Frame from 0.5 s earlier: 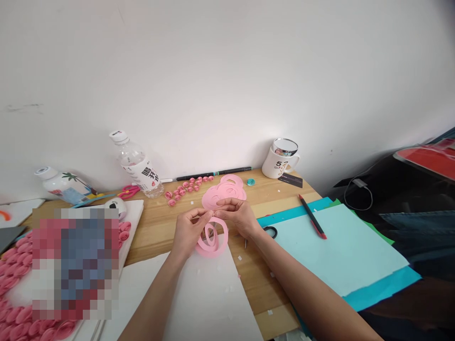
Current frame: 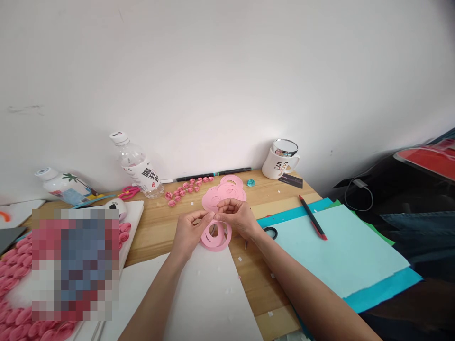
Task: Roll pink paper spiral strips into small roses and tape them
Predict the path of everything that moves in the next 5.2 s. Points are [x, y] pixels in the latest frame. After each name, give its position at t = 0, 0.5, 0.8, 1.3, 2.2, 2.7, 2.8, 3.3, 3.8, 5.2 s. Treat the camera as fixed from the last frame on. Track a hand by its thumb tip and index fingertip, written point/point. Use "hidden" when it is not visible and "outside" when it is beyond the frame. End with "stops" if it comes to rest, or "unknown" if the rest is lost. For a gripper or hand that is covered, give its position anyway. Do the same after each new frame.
pink paper spiral strip: [215, 235] [216, 238] [217, 248] [214, 242] [214, 236] [211, 226] [212, 225] [209, 225] [210, 226] [206, 236]
left hand: [217, 215]/[218, 215] [218, 216]/[219, 229] [222, 225]/[215, 242] [215, 212]/[213, 227] [214, 215]/[218, 215] [210, 212]/[214, 209] [209, 211]/[214, 210] [208, 211]/[211, 212] [210, 214]/[214, 215] [209, 212]/[210, 216]
right hand: [216, 221]/[218, 208] [217, 226]/[218, 213] [216, 241]/[213, 218] [212, 221]/[211, 216] [216, 214]/[211, 211] [216, 211]/[216, 212] [217, 209]/[217, 209] [217, 209]/[219, 206] [216, 213]/[219, 213] [220, 210]/[222, 209]

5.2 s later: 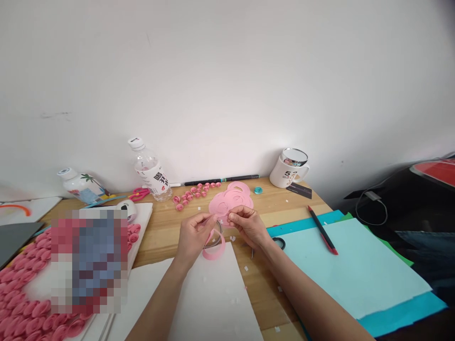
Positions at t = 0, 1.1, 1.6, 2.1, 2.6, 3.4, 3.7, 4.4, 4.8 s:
pink paper spiral strip: [215, 242] [218, 232] [217, 230] [217, 230] [218, 231] stops
left hand: [219, 218]/[219, 222] [223, 217]/[221, 231] [222, 218]/[217, 233] [222, 218]/[216, 238] [219, 217]/[214, 236] [217, 215]/[213, 233] stops
right hand: [230, 216]/[231, 215] [229, 217]/[231, 215] [228, 217]/[229, 212] [229, 216]/[229, 214] [229, 216]/[230, 213] [233, 212]/[233, 206] stops

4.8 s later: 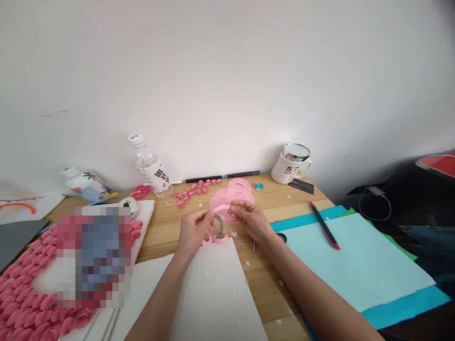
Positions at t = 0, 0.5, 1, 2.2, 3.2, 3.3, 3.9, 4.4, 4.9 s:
pink paper spiral strip: [215, 228] [217, 228] [217, 228] [210, 223] [209, 218] [204, 219] [210, 216] [229, 235] [224, 230]
left hand: [217, 211]/[214, 227] [218, 214]/[216, 229] [218, 212]/[216, 229] [210, 215]/[208, 204] [204, 205]/[206, 219] [196, 202]/[201, 213] [194, 202]/[200, 203] [225, 215]/[228, 210] [220, 212]/[217, 232]
right hand: [233, 208]/[233, 204] [231, 209]/[233, 209] [231, 209]/[230, 205] [235, 205]/[236, 202] [233, 209]/[232, 208] [226, 226]/[224, 224] [233, 220]/[234, 218] [232, 211]/[233, 208] [230, 210]/[228, 208]

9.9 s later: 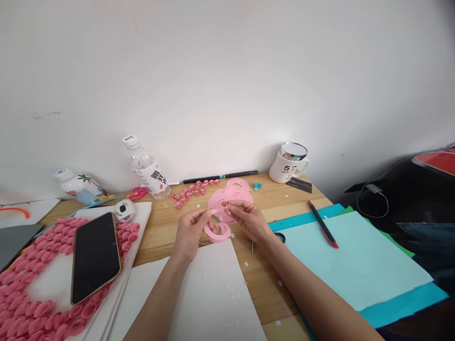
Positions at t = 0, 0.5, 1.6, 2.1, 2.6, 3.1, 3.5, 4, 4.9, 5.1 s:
left hand: [213, 212]/[212, 227] [219, 215]/[221, 225] [218, 214]/[217, 226] [218, 214]/[222, 218] [219, 215]/[222, 221] [216, 213]/[220, 218] [219, 216]/[222, 226] [218, 214]/[223, 220] [224, 216]/[227, 223] [222, 215]/[226, 222]

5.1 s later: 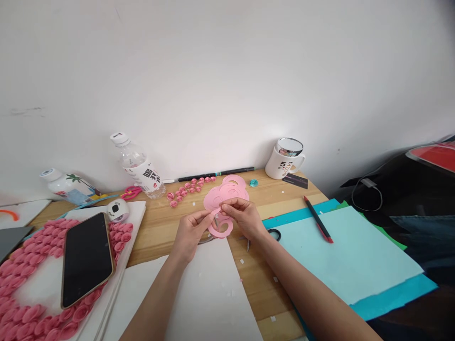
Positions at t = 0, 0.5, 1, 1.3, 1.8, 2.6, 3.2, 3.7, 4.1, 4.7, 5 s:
left hand: [216, 214]/[220, 221] [215, 214]/[219, 215] [215, 215]/[218, 220] [218, 216]/[218, 225] [216, 215]/[218, 224] [214, 215]/[215, 213] [215, 215]/[217, 217] [214, 216]/[215, 216] [215, 216]/[216, 216] [212, 212]/[215, 212] [215, 214]/[218, 215]
right hand: [224, 207]/[223, 206] [223, 209]/[223, 208] [223, 207]/[219, 204] [223, 208]/[223, 206] [222, 208]/[219, 205] [222, 208]/[218, 203] [220, 211]/[220, 206] [220, 211]/[220, 207] [217, 216]/[219, 212] [217, 212]/[213, 209] [216, 215]/[216, 213]

